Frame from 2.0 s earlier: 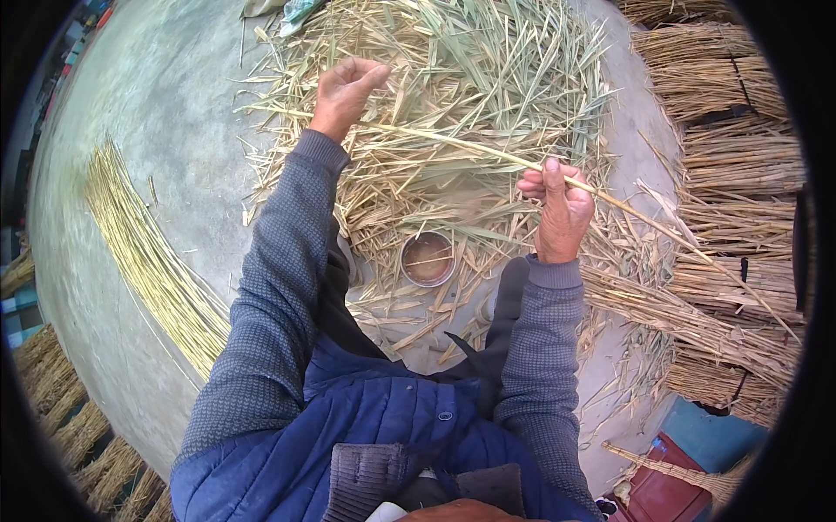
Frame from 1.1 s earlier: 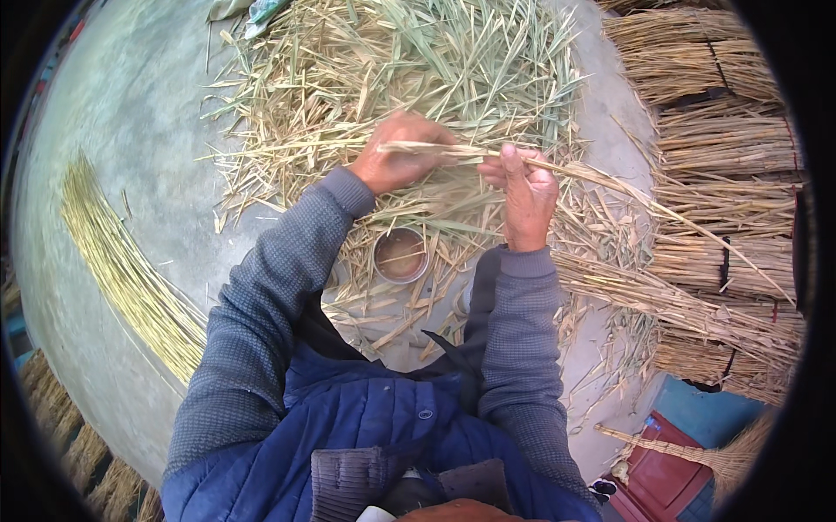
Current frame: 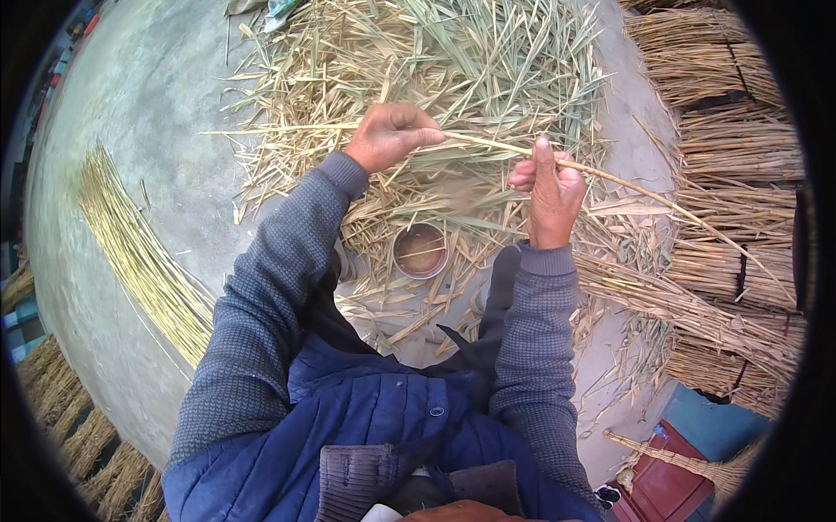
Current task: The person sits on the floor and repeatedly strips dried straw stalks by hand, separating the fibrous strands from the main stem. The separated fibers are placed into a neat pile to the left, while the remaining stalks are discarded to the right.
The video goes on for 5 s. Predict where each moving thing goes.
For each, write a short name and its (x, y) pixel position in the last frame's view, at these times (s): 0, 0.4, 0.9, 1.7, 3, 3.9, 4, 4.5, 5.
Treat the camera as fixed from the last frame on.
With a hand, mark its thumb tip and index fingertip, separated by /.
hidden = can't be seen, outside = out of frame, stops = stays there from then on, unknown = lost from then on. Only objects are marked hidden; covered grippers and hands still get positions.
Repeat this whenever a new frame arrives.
long straw stalk: (503, 146) (511, 148) (503, 148) (506, 144) (476, 136) (469, 134) (470, 134) (473, 143) (478, 137)
left hand: (438, 139)/(432, 135) (436, 135)/(430, 131) (383, 93)/(364, 80) (459, 159)/(455, 147) (442, 154)/(434, 138) (419, 139)/(414, 128) (425, 137)/(418, 131) (378, 97)/(362, 95) (410, 130)/(406, 130)
right hand: (544, 140)/(533, 158) (543, 142)/(534, 158) (552, 144)/(541, 163) (539, 137)/(531, 139) (524, 136)/(518, 133) (539, 136)/(534, 133) (541, 138)/(536, 133) (549, 144)/(545, 137) (536, 147)/(536, 138)

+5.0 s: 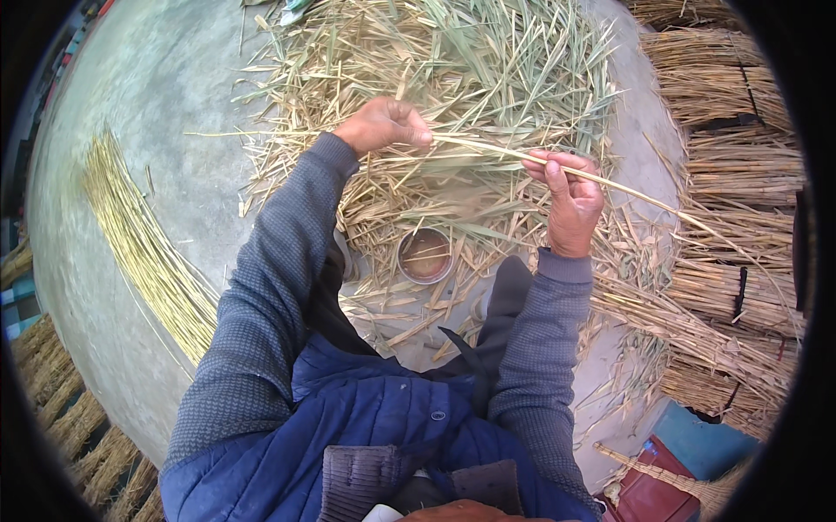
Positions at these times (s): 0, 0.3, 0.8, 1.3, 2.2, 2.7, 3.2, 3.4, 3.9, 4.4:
left hand: (425, 136)/(421, 136) (413, 107)/(400, 99) (403, 131)/(391, 125) (478, 132)/(471, 125) (466, 160)/(457, 147) (376, 55)/(373, 59) (439, 138)/(427, 128) (479, 154)/(470, 143) (492, 155)/(484, 145) (471, 104)/(467, 105)
right hand: (552, 164)/(551, 154) (551, 160)/(547, 153) (569, 157)/(564, 154) (531, 151)/(520, 154) (530, 150)/(521, 148) (539, 155)/(531, 154) (560, 152)/(550, 156) (536, 155)/(527, 154) (552, 158)/(532, 163) (552, 161)/(530, 161)

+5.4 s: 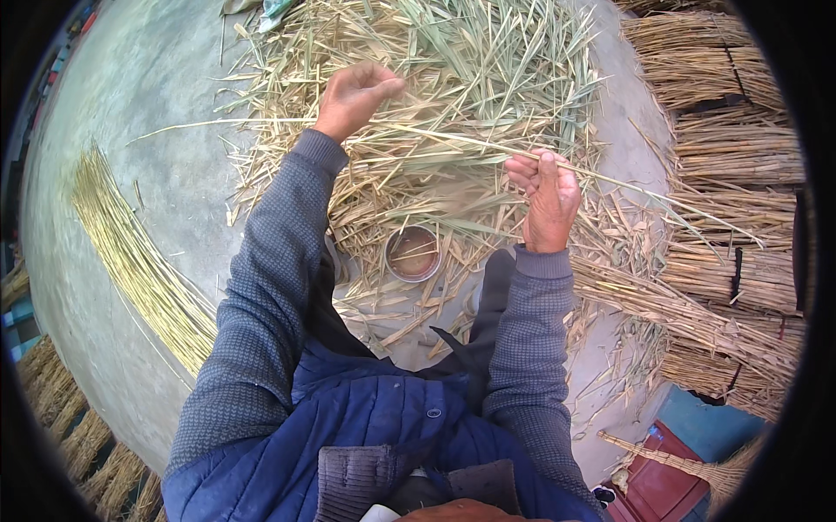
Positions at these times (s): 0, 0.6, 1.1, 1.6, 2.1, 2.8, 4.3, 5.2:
long straw stalk: (457, 137) (468, 140) (470, 144) (468, 134) (476, 138) (468, 151) (151, 249) hidden
left hand: (406, 87)/(397, 87) (478, 156)/(474, 137) (490, 146)/(488, 135) (465, 130)/(459, 113) (478, 148)/(467, 139) (407, 74)/(398, 73) (198, 289)/(195, 281) (339, 168)/(336, 148)
right hand: (551, 153)/(533, 151) (532, 149)/(522, 147) (539, 153)/(527, 154) (540, 149)/(529, 148) (554, 156)/(535, 152) (565, 162)/(553, 158) (479, 147)/(483, 134) (553, 285)/(554, 279)

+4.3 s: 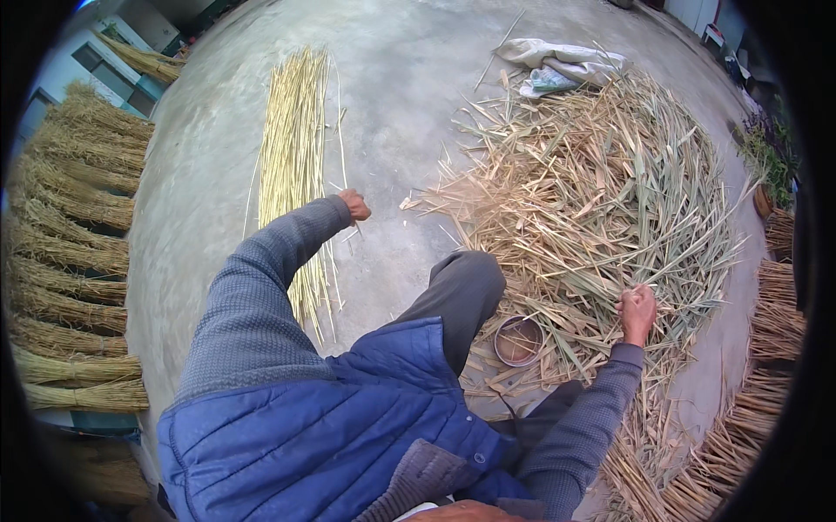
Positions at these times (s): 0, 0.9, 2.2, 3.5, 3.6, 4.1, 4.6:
long straw stalk: hidden hidden hidden outside (669, 499) (684, 384) (683, 332)
left hand: (348, 224)/(353, 216) (543, 239)/(551, 225) (531, 311)/(536, 312) (580, 298)/(581, 293) (585, 305)/(584, 296) (598, 310)/(606, 290) (602, 250)/(600, 247)
right hand: (624, 296)/(631, 289) (589, 438)/(592, 435) (564, 466)/(565, 465) (663, 498)/(658, 499) (673, 491)/(667, 491) (698, 400)/(696, 397) (714, 377)/(713, 373)

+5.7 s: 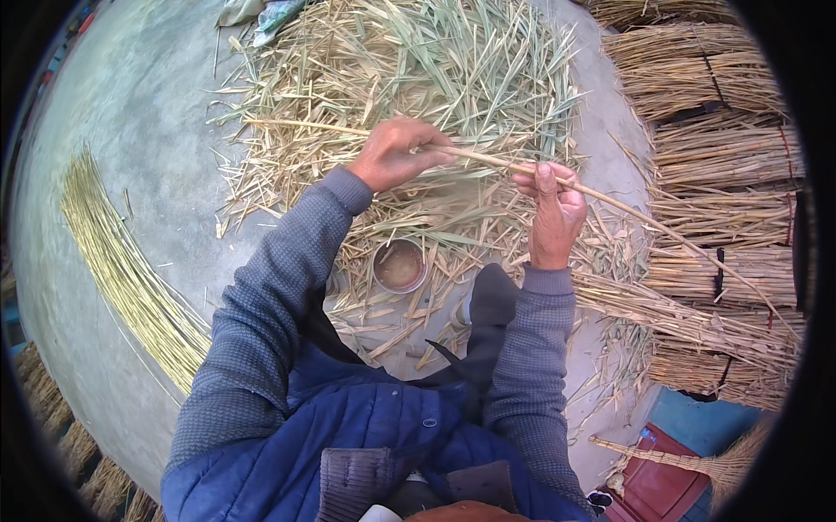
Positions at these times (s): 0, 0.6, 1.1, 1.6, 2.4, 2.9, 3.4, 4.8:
long straw stalk: (542, 174) (509, 171) (519, 173) (520, 172) (529, 172) (521, 174) (518, 168) (526, 167)
left hand: (451, 164)/(448, 149) (451, 164)/(445, 130) (390, 110)/(384, 111) (409, 144)/(404, 138) (425, 154)/(419, 148) (456, 176)/(454, 156) (428, 137)/(419, 119) (385, 147)/(378, 135)
right hand: (541, 164)/(536, 164) (542, 172)/(538, 172) (545, 172)/(540, 170) (535, 174)/(540, 163) (504, 161)/(500, 157) (490, 167)/(486, 161) (529, 165)/(517, 163) (551, 166)/(545, 165)

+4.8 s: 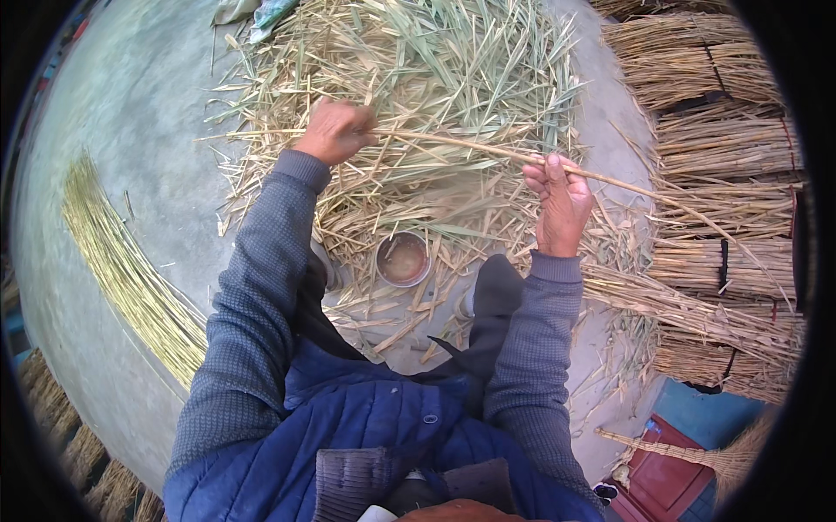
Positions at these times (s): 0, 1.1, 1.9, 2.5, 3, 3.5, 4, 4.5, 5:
long straw stalk: (529, 158) (513, 157) (503, 151) (504, 153) (499, 153) (489, 152) (478, 146) stops
left hand: (385, 140)/(378, 127) (412, 121)/(402, 111) (353, 99)/(340, 90) (373, 148)/(368, 126) (460, 157)/(451, 148) (372, 115)/(359, 96) (419, 136)/(411, 139) (441, 159)/(436, 141) (458, 154)/(447, 145)
right hand: (555, 156)/(549, 155) (541, 149)/(531, 153) (551, 150)/(544, 152) (544, 150)/(534, 152) (508, 145)/(504, 147) (528, 147)/(523, 148) (533, 143)/(528, 145) (505, 144)/(499, 144) (506, 148)/(499, 143)

